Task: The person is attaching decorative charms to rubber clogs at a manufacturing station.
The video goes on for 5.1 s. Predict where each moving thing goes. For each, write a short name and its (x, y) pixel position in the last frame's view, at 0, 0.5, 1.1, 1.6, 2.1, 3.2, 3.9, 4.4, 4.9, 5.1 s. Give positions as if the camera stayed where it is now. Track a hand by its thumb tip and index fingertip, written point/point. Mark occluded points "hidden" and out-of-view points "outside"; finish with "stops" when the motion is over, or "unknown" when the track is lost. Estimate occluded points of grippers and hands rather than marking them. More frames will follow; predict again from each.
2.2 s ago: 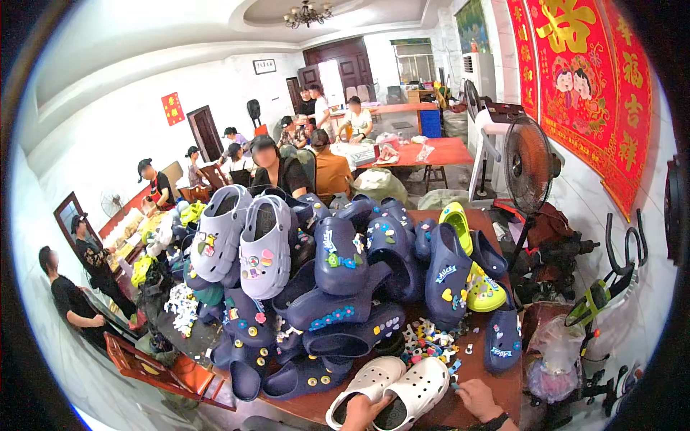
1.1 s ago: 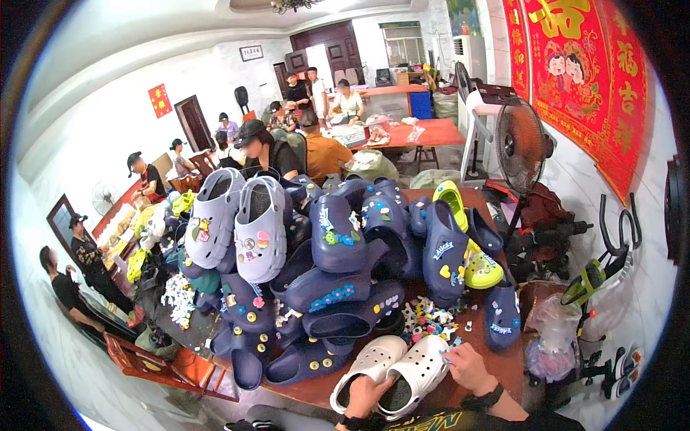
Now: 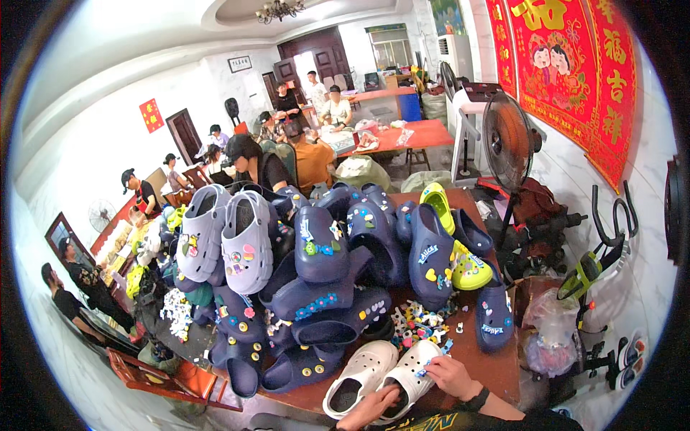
white clog (right foot): (410, 378) (410, 367) (416, 370) (415, 369) (414, 368) (418, 366) (420, 371) (410, 365) (412, 370) (409, 371)
pink charm: hidden hidden hidden hidden hidden hidden hidden (430, 322) (429, 339) (419, 347)
left hand: (395, 391)/(397, 386) (398, 367)/(410, 372) (418, 377)/(414, 389) (421, 375)/(408, 392) (422, 374)/(415, 379) (424, 373)/(416, 376) (428, 376)/(428, 366) (420, 373)/(419, 362) stops
right hand: (429, 371)/(428, 367) (432, 365)/(431, 359) (432, 381)/(429, 374) (433, 388)/(435, 381) (437, 379)/(427, 370) (434, 373)/(427, 367) (435, 333)/(431, 327) (435, 323)/(435, 319) (432, 335)/(428, 334) (423, 341)/(419, 340)

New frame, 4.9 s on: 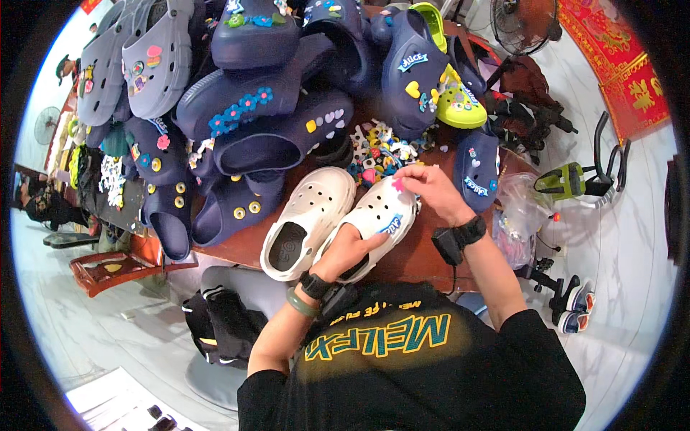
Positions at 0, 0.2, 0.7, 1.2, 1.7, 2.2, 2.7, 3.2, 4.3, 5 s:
white clog (right foot): (372, 224) (369, 225) (366, 229) (364, 241) (368, 226) (371, 243) (366, 231) (369, 233) (376, 228) (379, 224)
pink charm: (398, 185) (384, 193) (376, 202) hidden hidden hidden (359, 203) hidden (380, 172) hidden
left hand: (386, 236)/(385, 220) (387, 235)/(386, 218) (389, 244)/(389, 228) (390, 240)/(389, 223) (388, 238)/(381, 237) (392, 243)/(388, 233) (391, 239)/(387, 228) stops
right hand: (403, 181)/(396, 178) (390, 187)/(384, 184) (388, 210)/(383, 202) (371, 211)/(367, 210) (363, 207)/(365, 203) (369, 210)/(366, 210) (370, 204)/(366, 200) (378, 213)/(372, 211) (391, 174)/(386, 176) (416, 182)/(414, 171)

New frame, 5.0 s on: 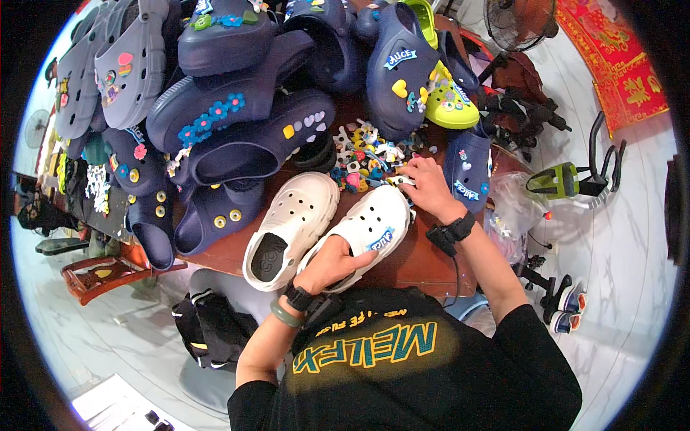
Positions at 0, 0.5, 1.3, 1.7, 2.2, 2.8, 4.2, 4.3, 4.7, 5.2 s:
yellow heart charm: hidden (391, 166) (364, 208) (360, 211) (363, 224) (360, 220) (370, 202) (373, 200) (361, 217) (358, 221)
left hand: (375, 255)/(373, 234) (375, 256)/(375, 236) (378, 257)/(379, 238) (378, 252)/(377, 234) (380, 258)/(377, 247) (381, 253)/(376, 249) (364, 239)/(369, 239) (363, 241)/(368, 243) (367, 242)/(366, 254) (369, 244)/(352, 259)
right hand: (403, 185)/(401, 173) (397, 171)/(395, 170) (379, 210)/(372, 203) (381, 223)/(372, 214) (375, 230)/(372, 221) (367, 228)/(360, 210) (379, 210)/(376, 201) (381, 208)/(379, 200) (379, 222)/(375, 214) (386, 239)/(371, 223)

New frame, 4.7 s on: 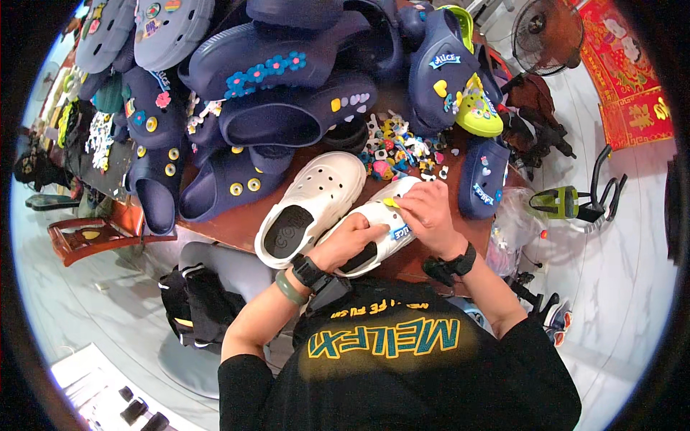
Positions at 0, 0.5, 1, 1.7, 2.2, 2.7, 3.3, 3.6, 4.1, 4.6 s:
pink charm: (439, 157) (439, 157) (439, 157) (439, 156) (414, 192) (409, 193) (404, 194) stops
left hand: (387, 228)/(383, 241) (387, 231)/(368, 244) (385, 232)/(387, 236) (386, 227)/(389, 225) (386, 229)/(388, 228) (380, 234)/(376, 236) (389, 230)/(366, 246) (387, 228)/(374, 244) (392, 224)/(387, 234) (391, 227)/(387, 233)
right hand: (402, 210)/(400, 201) (405, 228)/(394, 210) (402, 211)/(402, 202) (437, 160)/(438, 154) (420, 199)/(417, 191) (407, 214)/(398, 202) (403, 220)/(404, 214) (430, 175)/(430, 171) (438, 181)/(437, 171) (438, 187)/(441, 183)

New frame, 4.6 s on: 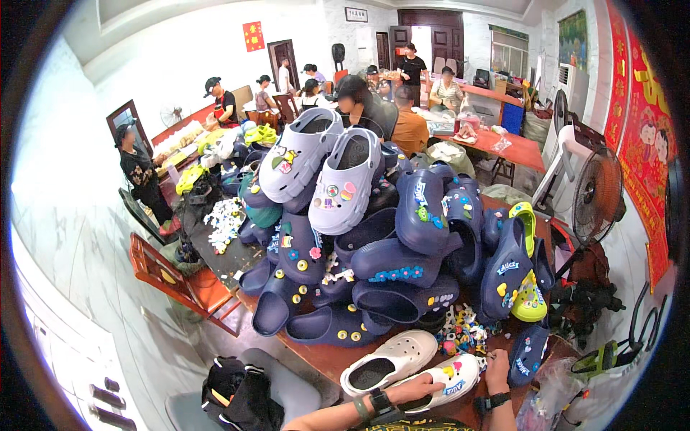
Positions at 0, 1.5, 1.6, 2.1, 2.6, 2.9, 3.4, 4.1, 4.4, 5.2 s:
white clog (right foot): (440, 384) (436, 380) (437, 377) (440, 375) (441, 374) (440, 375) (443, 371) (445, 366) (443, 368) (433, 376)
left hand: (443, 384)/(439, 389) (430, 387)/(429, 389) (437, 384)/(437, 386) (440, 380)/(442, 380) (440, 379)/(442, 378) (440, 380)/(442, 378) (441, 376)/(442, 375) (442, 380)/(446, 377) (439, 378)/(442, 377) (425, 382)/(423, 381)
right hand: (489, 358)/(492, 355) (453, 386)/(454, 372) (454, 385)/(455, 372) (482, 358)/(483, 356) (478, 351)/(480, 349) (478, 348)/(482, 341) (484, 348)/(487, 343) (451, 380)/(453, 371) stops

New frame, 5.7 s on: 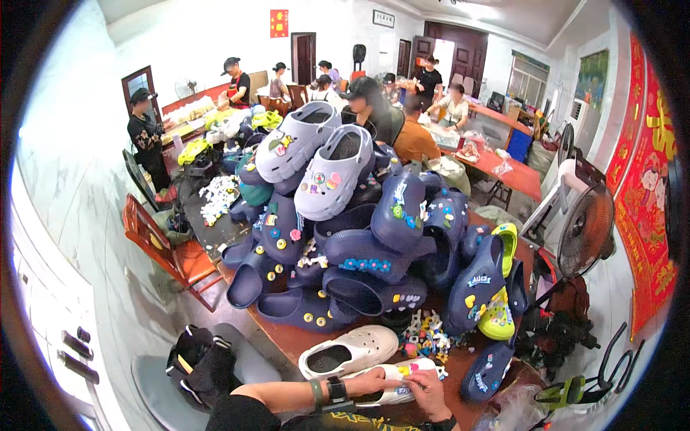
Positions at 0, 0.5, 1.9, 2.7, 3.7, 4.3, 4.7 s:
white clog (right foot): (397, 383) (393, 383) (390, 386) (407, 373) (393, 383) (392, 391) (392, 391)
left hand: (402, 384)/(401, 386) (395, 382)/(393, 384) (413, 381)/(414, 379) (412, 371)/(418, 368) (356, 380)/(350, 366) (363, 362)/(365, 357) (371, 362)/(370, 364)
right hand: (407, 384)/(408, 379) (406, 382)/(402, 377) (418, 375)/(420, 371) (495, 312)/(519, 265) (410, 387)/(443, 372) (421, 363)/(423, 354) (412, 351)/(412, 349)

